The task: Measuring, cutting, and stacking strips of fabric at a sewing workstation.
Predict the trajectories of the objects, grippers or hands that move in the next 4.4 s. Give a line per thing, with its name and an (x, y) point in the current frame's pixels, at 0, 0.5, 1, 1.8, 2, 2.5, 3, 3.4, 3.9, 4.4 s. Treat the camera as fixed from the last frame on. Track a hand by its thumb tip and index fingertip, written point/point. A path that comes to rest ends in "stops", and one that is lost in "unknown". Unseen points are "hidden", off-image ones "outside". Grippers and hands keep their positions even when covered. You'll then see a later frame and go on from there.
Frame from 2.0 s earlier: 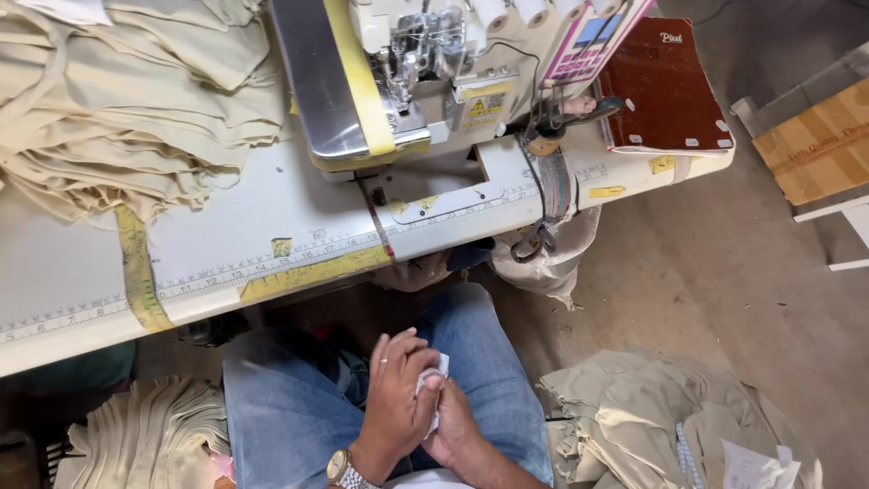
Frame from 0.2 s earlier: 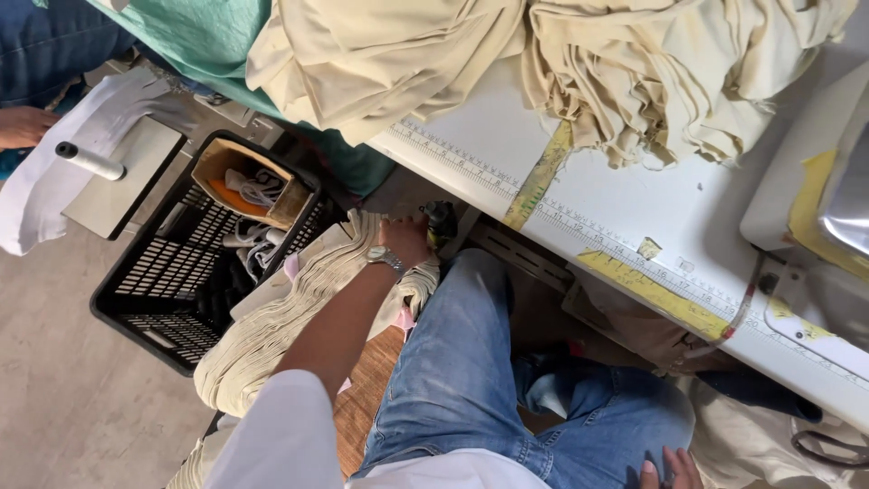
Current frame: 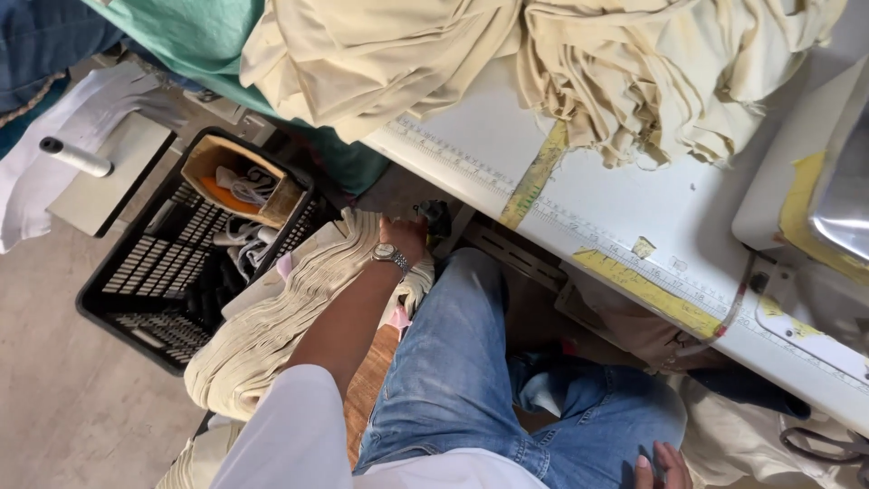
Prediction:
thick stack of cream fabric strips: (282, 306) (272, 303) outside (731, 439) (711, 446) (656, 423) (670, 419) (667, 410) (654, 396) (633, 394)
left hand: (420, 244)/(421, 223) (258, 308)/(242, 251) outside (682, 446)/(730, 374) (632, 442)/(656, 382) (596, 460)/(602, 420) (583, 444)/(600, 425) (592, 470)/(607, 416) (599, 471)/(612, 420) (589, 442)/(594, 426)

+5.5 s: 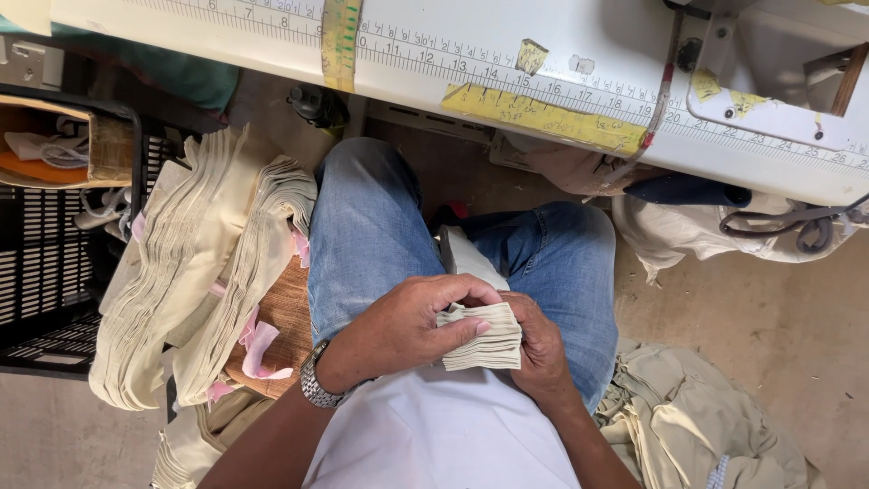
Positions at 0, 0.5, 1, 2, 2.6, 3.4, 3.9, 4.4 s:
thick stack of cream fabric strips: (482, 333) (484, 324) (484, 323) (485, 306) (488, 295) hidden hidden hidden
left hand: (487, 324)/(502, 304) (498, 351)/(510, 288) (489, 342)/(509, 287) (478, 331)/(486, 315) (472, 337)/(501, 274) unknown
right hand: (492, 338)/(488, 312) (488, 339)/(488, 313) (486, 334)/(486, 312) (485, 320)/(484, 306) (496, 312)/(490, 296) (520, 89)/(524, 80) unknown

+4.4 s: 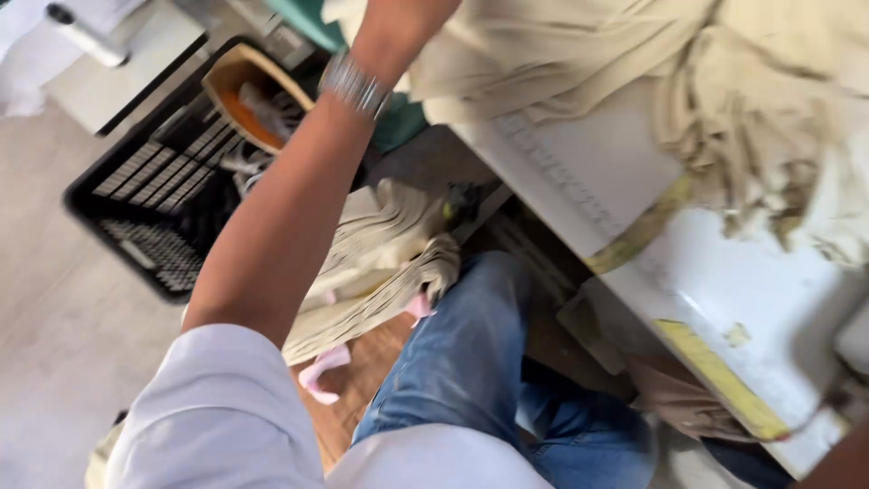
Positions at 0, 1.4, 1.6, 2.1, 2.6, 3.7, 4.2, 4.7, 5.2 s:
thin folded cream fabric strip: hidden (324, 276) (338, 284) (317, 485) (345, 481) (740, 425) (727, 323) (686, 276) (695, 273)

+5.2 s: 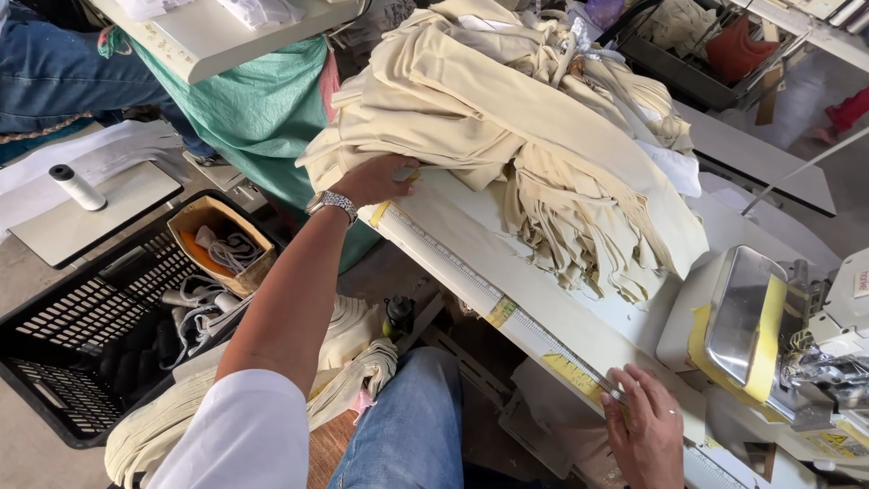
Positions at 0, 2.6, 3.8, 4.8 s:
thin folded cream fabric strip: (543, 292) (530, 282) (514, 278) (518, 277)
left hand: (413, 190)/(416, 166) (558, 378)/(564, 369) (609, 377)/(606, 368) (605, 371)/(611, 369)

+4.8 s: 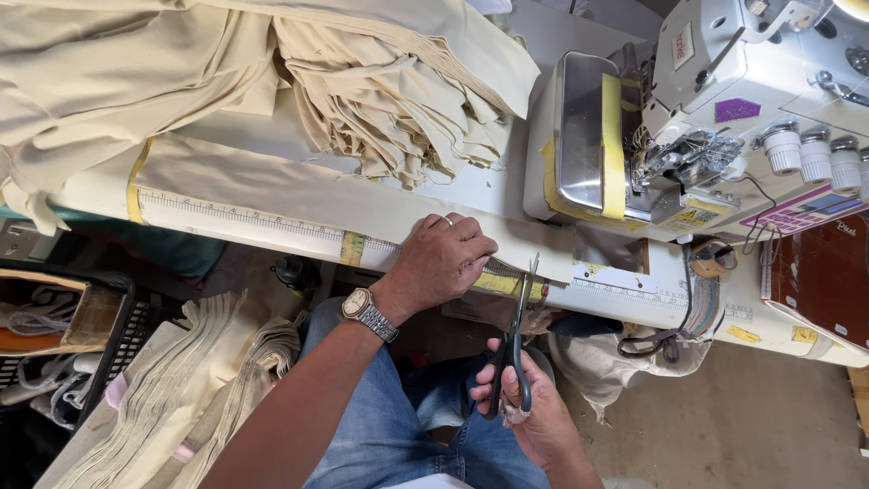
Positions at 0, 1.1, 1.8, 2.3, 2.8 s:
black-handled scissors: (513, 346) (494, 332) (497, 306) (499, 304) (501, 289)
right hand: (504, 368)/(489, 344) (485, 354)/(473, 330) (488, 326)/(471, 308) (491, 323)/(475, 315) (497, 306)/(477, 306)

